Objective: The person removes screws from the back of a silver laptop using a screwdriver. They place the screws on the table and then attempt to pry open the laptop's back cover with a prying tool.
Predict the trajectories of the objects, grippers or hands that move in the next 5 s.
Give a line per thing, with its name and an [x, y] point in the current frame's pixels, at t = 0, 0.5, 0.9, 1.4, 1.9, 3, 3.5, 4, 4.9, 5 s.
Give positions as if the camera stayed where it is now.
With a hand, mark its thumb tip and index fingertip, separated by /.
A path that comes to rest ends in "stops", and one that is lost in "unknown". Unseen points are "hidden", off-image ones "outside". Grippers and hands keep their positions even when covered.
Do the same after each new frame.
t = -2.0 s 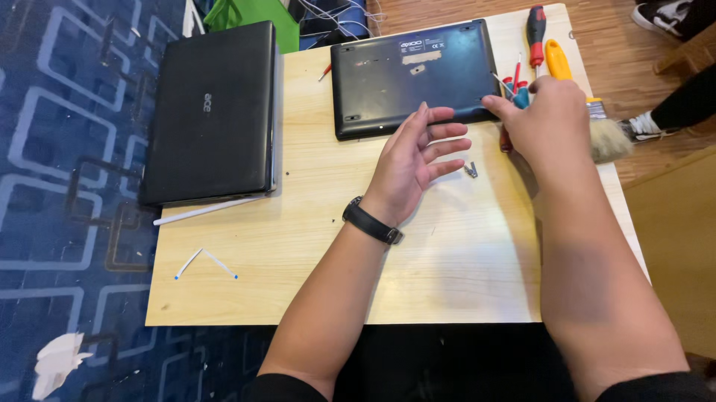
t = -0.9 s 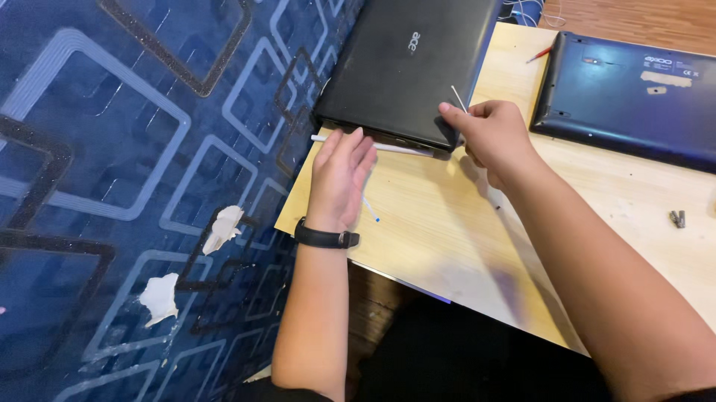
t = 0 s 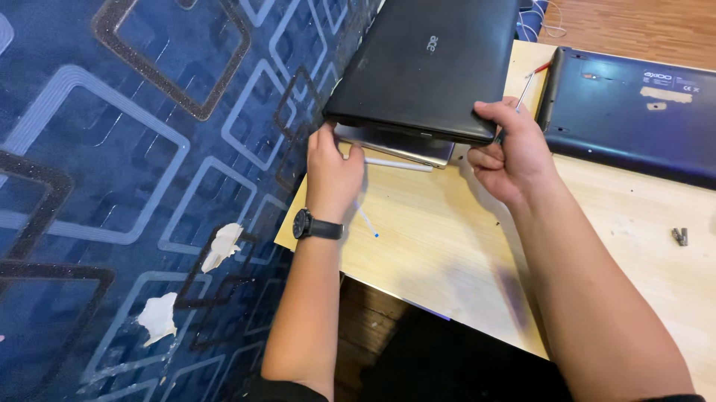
black Acer laptop: [431, 50] [449, 41] [530, 16] [578, 25] [557, 30] [416, 66] [478, 47] [419, 79] stops
silver Dell laptop: [403, 145] [421, 137] [424, 91] [420, 77] [373, 94] [174, 203] [292, 218] [550, 276] outside outside
teal screwdriver with red cap: [520, 100] [548, 87] [663, 60] outside [699, 92] [474, 123] [472, 132] outside outside outside
left hand: [360, 147]/[337, 121] [388, 133]/[339, 108] [416, 135]/[343, 110] [391, 82]/[350, 77] [327, 117]/[285, 114] [189, 321]/[112, 345] [240, 322]/[180, 331] [434, 330]/[403, 300] [540, 375]/[517, 276] outside/[520, 290]
right hand: [475, 105]/[501, 116] [499, 93]/[524, 110] [592, 64]/[630, 93] [669, 75]/[698, 125] [628, 86]/[661, 120] [443, 128]/[459, 122] [444, 137]/[481, 151] outside/[615, 344] outside outside

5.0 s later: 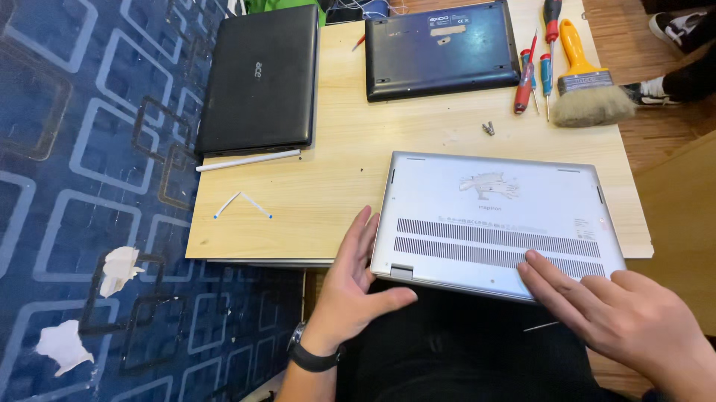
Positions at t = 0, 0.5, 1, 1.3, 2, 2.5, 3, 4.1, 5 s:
silver Dell laptop: [494, 223] [491, 212] [494, 211] [495, 210] [495, 207] [488, 197] stops
teal screwdriver with red cap: [546, 326] [542, 302] [599, 279] [614, 257] [646, 255] [542, 270] [513, 262] [503, 254] [506, 254]
left hand: [409, 297]/[366, 211] [426, 288]/[388, 227] [430, 282]/[390, 227] [434, 282]/[390, 229] [437, 282]/[391, 230] [438, 282]/[391, 229] [439, 274]/[392, 224] [477, 272]/[443, 208] [476, 272]/[443, 210]
right hand: [574, 284]/[526, 265] [591, 263]/[524, 254] [559, 283]/[578, 248] [610, 269]/[598, 228] [666, 243]/[686, 236] [552, 271]/[563, 256] [522, 272]/[512, 259] [511, 248]/[545, 253] [527, 267]/[490, 238]

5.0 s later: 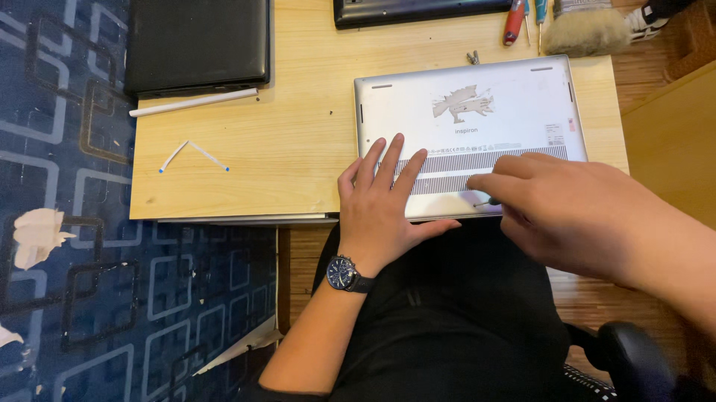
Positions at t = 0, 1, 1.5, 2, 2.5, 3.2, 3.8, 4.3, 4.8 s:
teal screwdriver with red cap: [490, 202] hidden hidden [501, 192] [514, 196] [534, 197] [555, 158] [605, 123] outside
left hand: [458, 222]/[424, 154] [463, 221]/[431, 152] [465, 223]/[434, 153] [459, 222]/[425, 152] [459, 220]/[425, 152] [480, 209]/[479, 196] [456, 98]/[449, 100] [457, 45]/[468, 48] [456, 56]/[463, 59]
right hand: [512, 215]/[474, 185] [476, 185]/[510, 181] [501, 202]/[473, 162] [498, 198]/[492, 152] [513, 206]/[497, 156] [542, 193]/[549, 161] [568, 151]/[583, 132] [607, 130]/[617, 118] outside

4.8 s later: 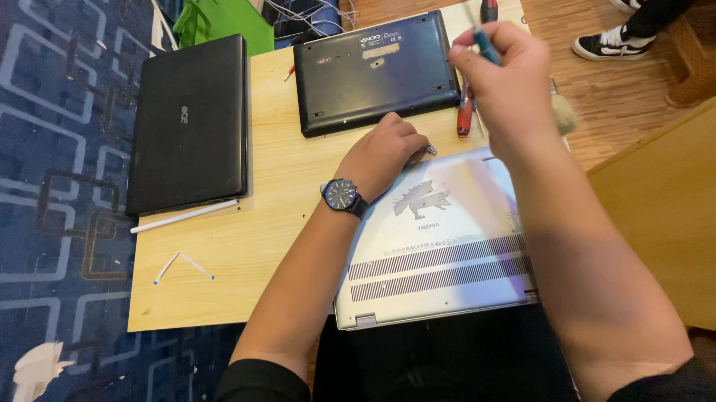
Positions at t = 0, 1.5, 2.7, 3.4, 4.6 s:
teal screwdriver with red cap: [483, 42] [425, 136] [435, 124] [439, 131] [460, 113]
small metal magnet cluster: [430, 150] [403, 129] [402, 124] [403, 131] [396, 117]
left hand: [414, 155]/[421, 156] [395, 130]/[400, 128] [378, 128]/[387, 142] [401, 134]/[399, 136] [401, 124]/[404, 118]
right hand: [451, 49]/[459, 48] [413, 134]/[411, 119] [415, 130]/[412, 125] [414, 138]/[414, 131] [426, 125]/[421, 127]

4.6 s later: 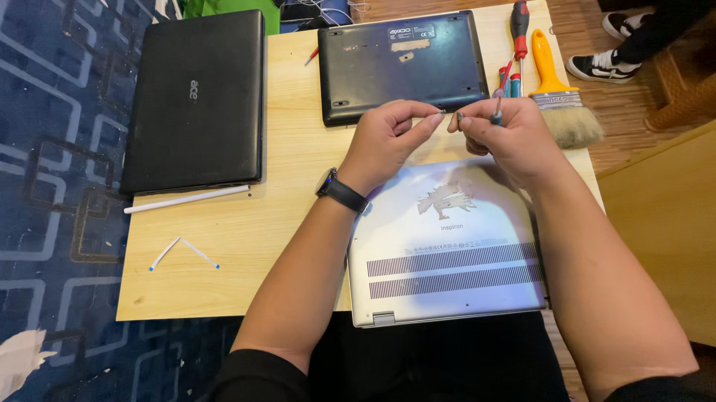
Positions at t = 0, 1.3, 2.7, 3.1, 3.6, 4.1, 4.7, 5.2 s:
teal screwdriver with red cap: [497, 115] [478, 133] [461, 137] [446, 147] [437, 154] [460, 137] [474, 79] [403, 249]
small metal magnet cluster: [441, 112] [371, 90] stops
left hand: [440, 120]/[442, 115] [440, 131]/[444, 123] [380, 81]/[418, 108] [398, 94]/[411, 94] [401, 123]/[410, 112] [428, 138]/[433, 125] [356, 122]/[350, 109] [318, 210]/[323, 201]
right hand: [460, 124]/[455, 126] [453, 138]/[445, 130] [428, 131]/[430, 124] [434, 142]/[428, 133] [430, 164]/[422, 150] [435, 145]/[432, 132] [487, 88]/[495, 80] [401, 242]/[408, 245]

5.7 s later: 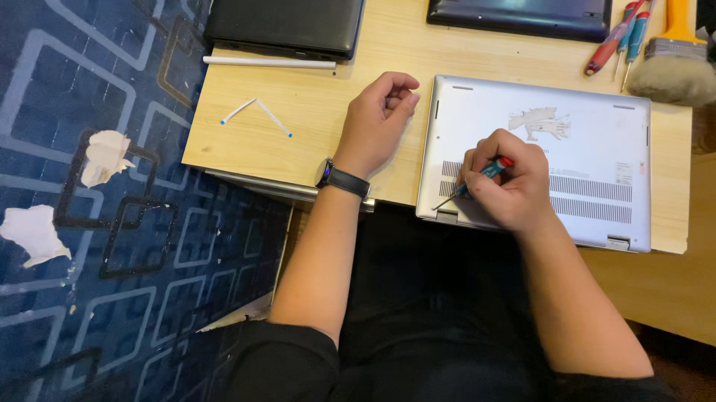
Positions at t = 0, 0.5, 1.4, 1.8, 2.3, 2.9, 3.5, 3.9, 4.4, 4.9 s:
teal screwdriver with red cap: [474, 182] [476, 179] [461, 199] [434, 211] [441, 208] [438, 209] [440, 210] [442, 210] [452, 208] hidden
right hand: [470, 172]/[485, 175] [472, 166]/[489, 169] [450, 180]/[466, 198] [443, 214]/[421, 178] [457, 217]/[452, 203] [442, 205]/[451, 194] [434, 204]/[475, 201] [444, 206]/[462, 200] [467, 217]/[426, 185] [445, 207]/[449, 190]

